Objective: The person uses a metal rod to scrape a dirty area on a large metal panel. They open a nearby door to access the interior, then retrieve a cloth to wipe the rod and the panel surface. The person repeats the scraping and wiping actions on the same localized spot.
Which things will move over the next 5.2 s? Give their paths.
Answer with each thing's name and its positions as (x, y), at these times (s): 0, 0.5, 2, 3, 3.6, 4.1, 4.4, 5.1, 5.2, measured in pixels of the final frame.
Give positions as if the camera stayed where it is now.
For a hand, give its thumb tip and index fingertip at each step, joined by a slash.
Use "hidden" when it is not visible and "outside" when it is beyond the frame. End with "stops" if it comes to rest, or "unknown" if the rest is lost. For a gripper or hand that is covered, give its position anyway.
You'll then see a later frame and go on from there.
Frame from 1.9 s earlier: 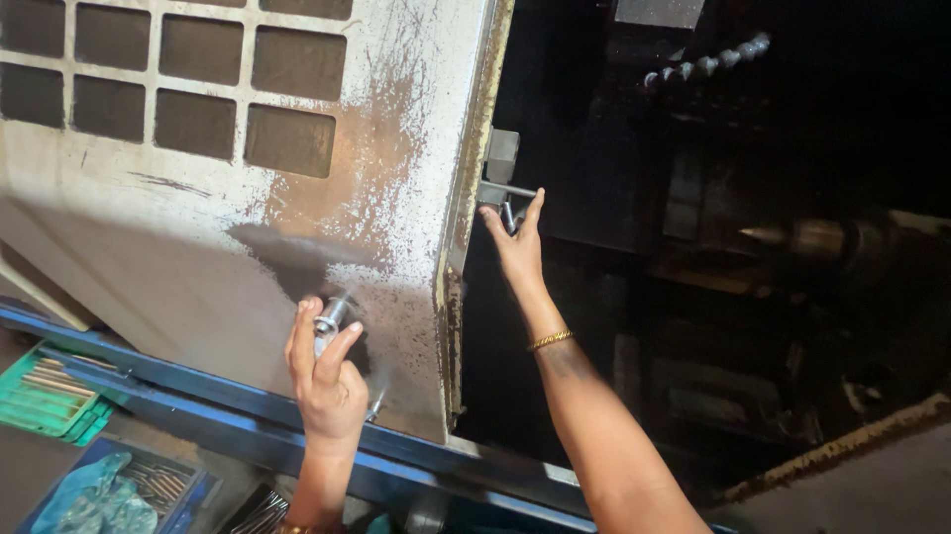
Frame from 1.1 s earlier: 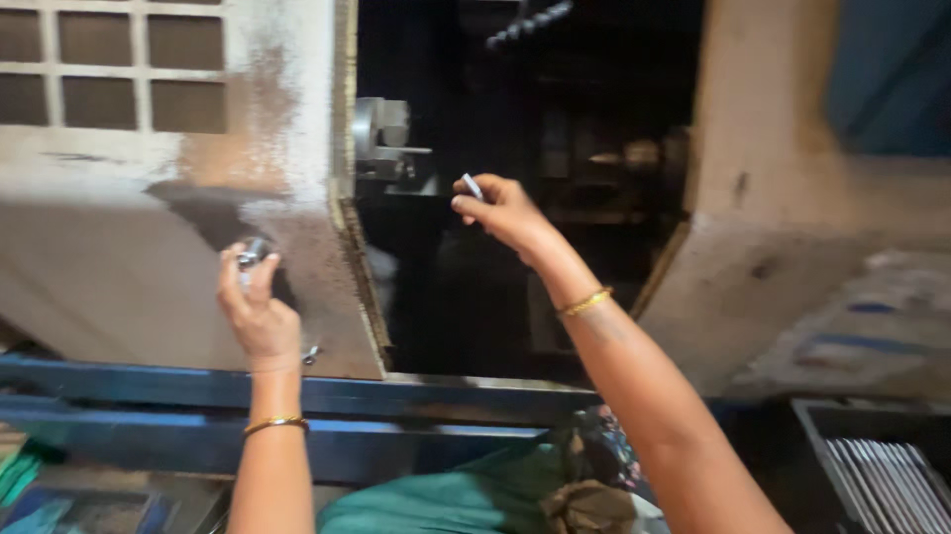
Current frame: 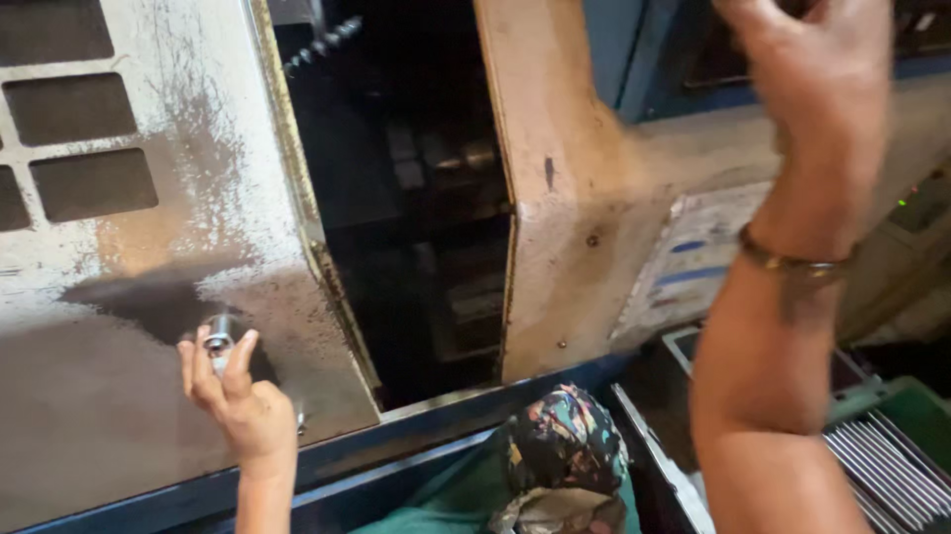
sliding machine door with grid window: (134, 267) (168, 253) (373, 235) stops
shiny steel rod: (610, 126) (478, 226) (560, 394) (643, 380) (640, 391) (644, 383) (650, 344) (622, 361) (622, 360)
small metal gauge: hidden hidden hidden (608, 338) (608, 347) (604, 351) (620, 353) (614, 366) (615, 365)
left hand: (244, 383)/(250, 336) (369, 364)/(388, 328) (564, 402)/(555, 372) (634, 354)/(638, 360) (640, 366)/(645, 352) (635, 369)/(636, 352) (628, 357)/(635, 359) (613, 333)/(618, 354) (614, 333)/(618, 354)
right hand: outside (462, 257)/(451, 219) (565, 404)/(555, 389) (630, 390)/(627, 376) (644, 413)/(653, 404) (626, 394)/(637, 391) (626, 355)/(639, 349) (628, 369)/(621, 368) (627, 367)/(622, 367)

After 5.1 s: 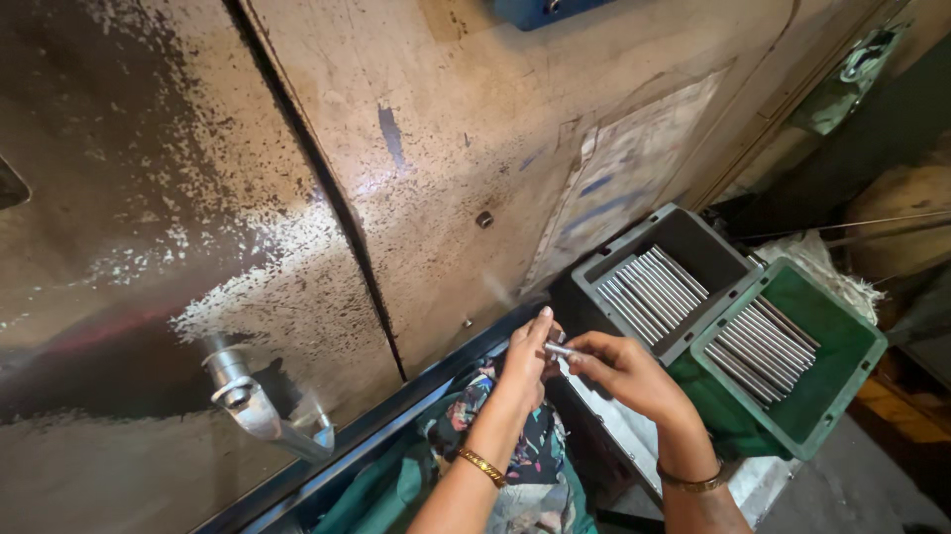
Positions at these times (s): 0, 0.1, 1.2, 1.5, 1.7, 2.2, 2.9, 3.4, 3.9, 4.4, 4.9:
shiny steel rod: (565, 352) (564, 351) (605, 342) (643, 324) (638, 323) (659, 301) (661, 288) (658, 284) hidden hidden hidden
small metal gauge: (553, 350) (554, 350) (570, 346) (585, 358) hidden hidden hidden hidden hidden hidden hidden
dark floral cloth: (498, 442) (498, 442) (498, 442) (498, 442) (498, 442) (498, 442) (498, 442) (498, 442) (498, 442) (498, 442) (494, 463)
left hand: (546, 310)/(555, 335) (547, 311)/(555, 336) (562, 312)/(568, 335) (578, 361)/(579, 359) (584, 360)/(583, 348) (590, 376)/(582, 363) (614, 350)/(618, 305) (602, 361)/(617, 306) (605, 362)/(623, 311) (631, 427)/(646, 379) (455, 446)/(450, 422)
right hand: (573, 361)/(564, 359) (573, 361)/(565, 359) (613, 346)/(600, 359) (640, 319)/(620, 321) (637, 321)/(619, 322) (667, 309)/(649, 307) (654, 283)/(657, 271) (665, 283)/(652, 278) (666, 284)/(659, 273) (645, 326)/(644, 304) (557, 399)/(525, 329)

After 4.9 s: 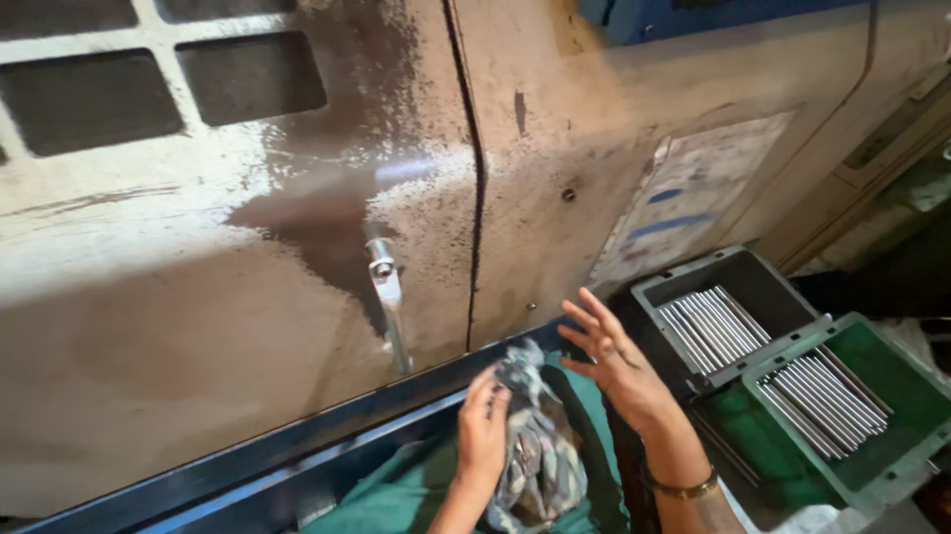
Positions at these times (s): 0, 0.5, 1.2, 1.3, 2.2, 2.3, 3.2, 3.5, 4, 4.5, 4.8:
dark floral cloth: (532, 438) (553, 383) (568, 415) (551, 419) (533, 425) stops
bunch of steel rods: hidden hidden hidden hidden (800, 384) (800, 384) (801, 379) (798, 371) (795, 373) (802, 391) (737, 437)
left hand: (508, 390)/(505, 371) (562, 385)/(563, 362) (610, 451)/(611, 397) (602, 472)/(623, 399) (741, 406)/(772, 386) (745, 404)/(773, 389) (745, 390)/(764, 384) (733, 387)/(749, 381) (709, 384)/(721, 381) (713, 392)/(728, 386) (709, 401)/(705, 395)
right hand: (604, 338)/(583, 294) (573, 431)/(538, 369) (651, 364)/(636, 337) (662, 360)/(650, 338) (795, 423)/(834, 374) (794, 421)/(832, 377) (788, 410)/(817, 399) (781, 403)/(813, 396) (794, 402)/(814, 398) (797, 433)/(825, 403) (749, 480)/(761, 451)

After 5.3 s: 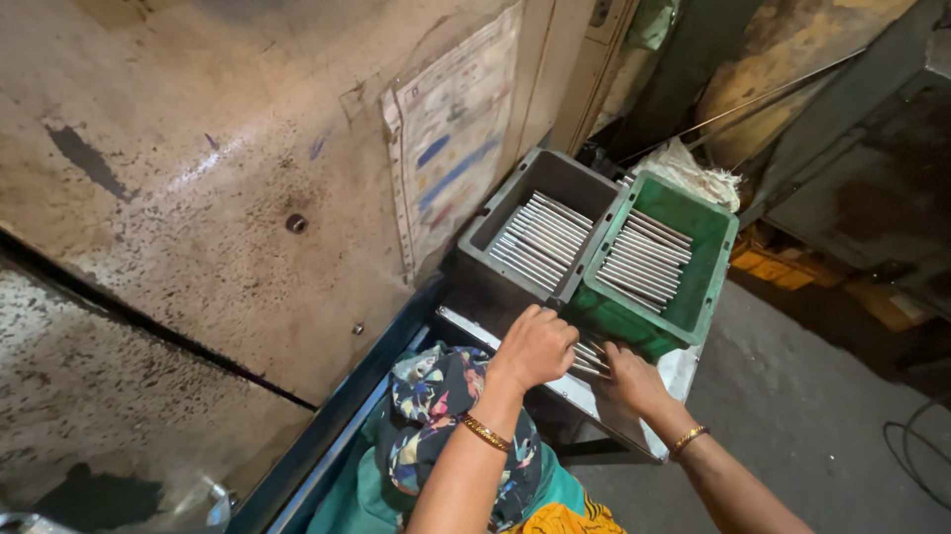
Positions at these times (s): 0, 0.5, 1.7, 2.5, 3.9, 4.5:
bunch of steel rods: (591, 359) (585, 354) (571, 413) hidden hidden hidden
dull steel rod: hidden hidden (496, 308) outside (183, 431) (125, 466)
left hand: (569, 347)/(565, 345) (566, 346)/(561, 346) (463, 389)/(461, 340) outside outside outside
right hand: (600, 382)/(605, 351) (590, 380)/(600, 370) (518, 267)/(520, 206) outside (94, 432)/(97, 353) (32, 474)/(41, 391)

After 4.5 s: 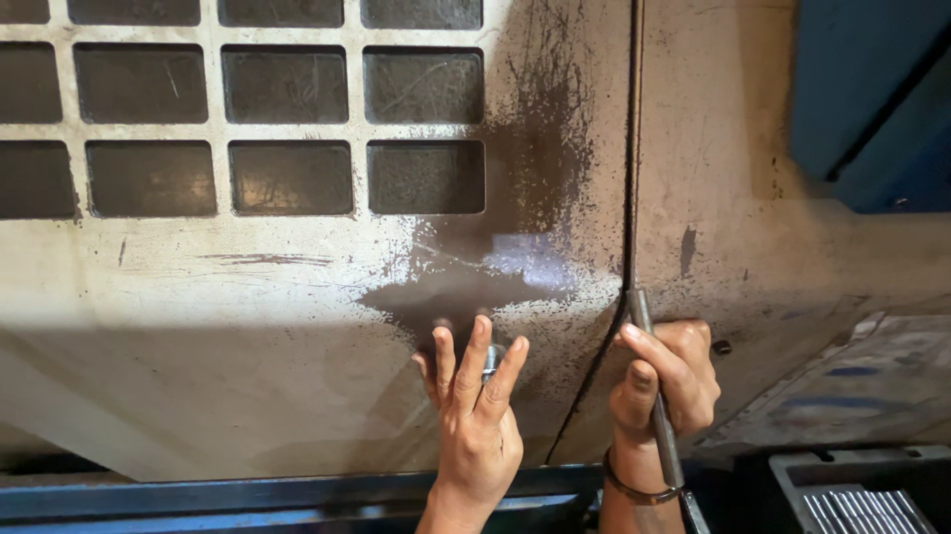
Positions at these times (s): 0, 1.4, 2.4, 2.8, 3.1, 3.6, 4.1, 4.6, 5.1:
right hand: (638, 365)/(636, 329) (640, 368)/(660, 352) (654, 372)/(675, 353) stops

